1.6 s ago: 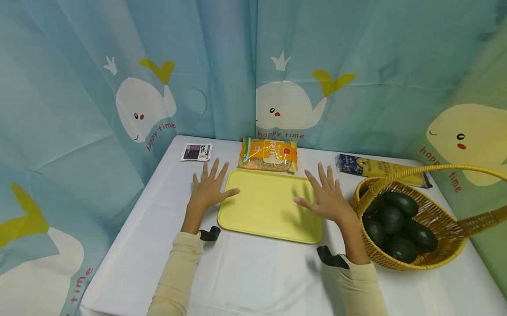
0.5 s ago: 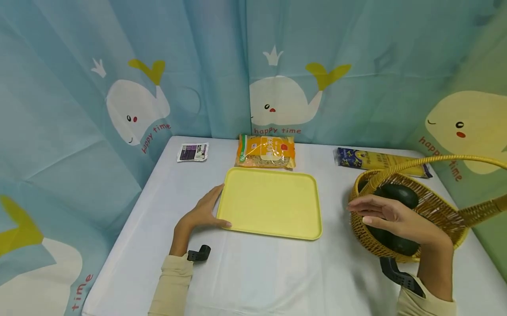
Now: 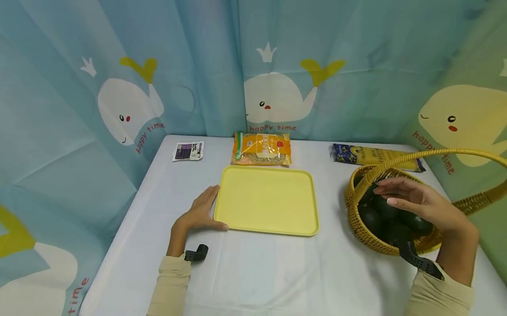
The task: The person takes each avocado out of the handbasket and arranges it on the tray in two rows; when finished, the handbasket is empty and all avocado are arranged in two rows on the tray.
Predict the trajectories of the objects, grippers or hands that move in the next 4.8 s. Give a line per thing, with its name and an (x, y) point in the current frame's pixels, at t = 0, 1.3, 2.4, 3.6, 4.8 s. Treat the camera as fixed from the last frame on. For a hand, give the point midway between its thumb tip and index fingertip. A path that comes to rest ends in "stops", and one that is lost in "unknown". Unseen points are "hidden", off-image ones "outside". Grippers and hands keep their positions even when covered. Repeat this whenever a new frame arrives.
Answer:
dark green avocado: (368, 194) (368, 194) (371, 189) (374, 185) (391, 180)
right hand: (396, 193) (390, 188) (371, 189) (372, 185) (398, 167)

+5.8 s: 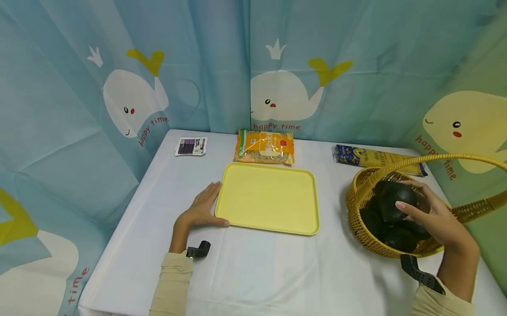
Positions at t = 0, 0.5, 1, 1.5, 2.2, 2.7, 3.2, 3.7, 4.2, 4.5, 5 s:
dark green avocado: (397, 203) (392, 220) (377, 220) (347, 212) (302, 194) (277, 185) (262, 181) (249, 175) (239, 173) (237, 172) (235, 171)
right hand: (410, 194) (402, 208) (387, 209) (359, 201) (311, 186) (287, 176) (271, 172) (259, 168) (249, 165) stops

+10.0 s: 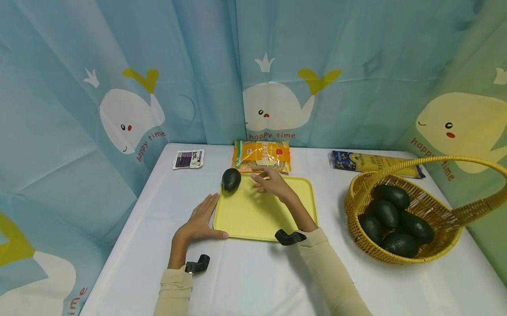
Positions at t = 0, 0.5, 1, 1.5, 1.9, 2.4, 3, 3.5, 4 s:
right hand: (262, 172) (284, 184) (322, 202) (367, 213) (395, 200) (408, 185) (407, 189) (401, 192) (401, 193)

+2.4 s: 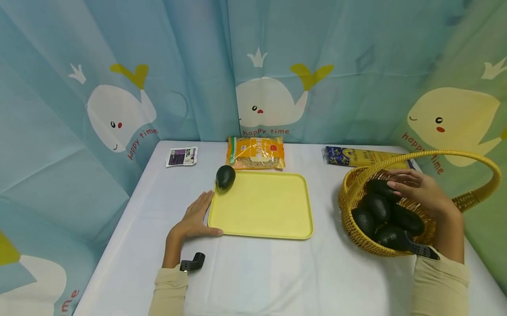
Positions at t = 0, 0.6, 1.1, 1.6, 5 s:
right hand: (400, 179) (398, 184) (393, 187) (393, 187) unknown

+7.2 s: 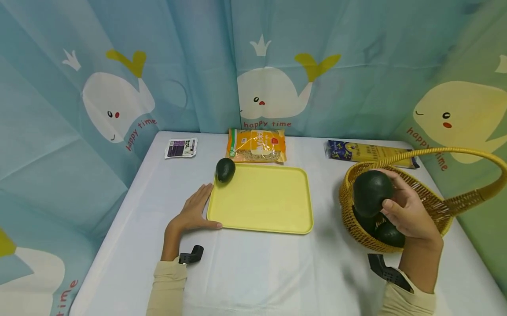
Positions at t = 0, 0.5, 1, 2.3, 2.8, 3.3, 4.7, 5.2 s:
dark green avocado: (373, 192) (338, 185) (308, 181) (264, 175) stops
right hand: (388, 184) (351, 179) (319, 173) (273, 167) (270, 164) stops

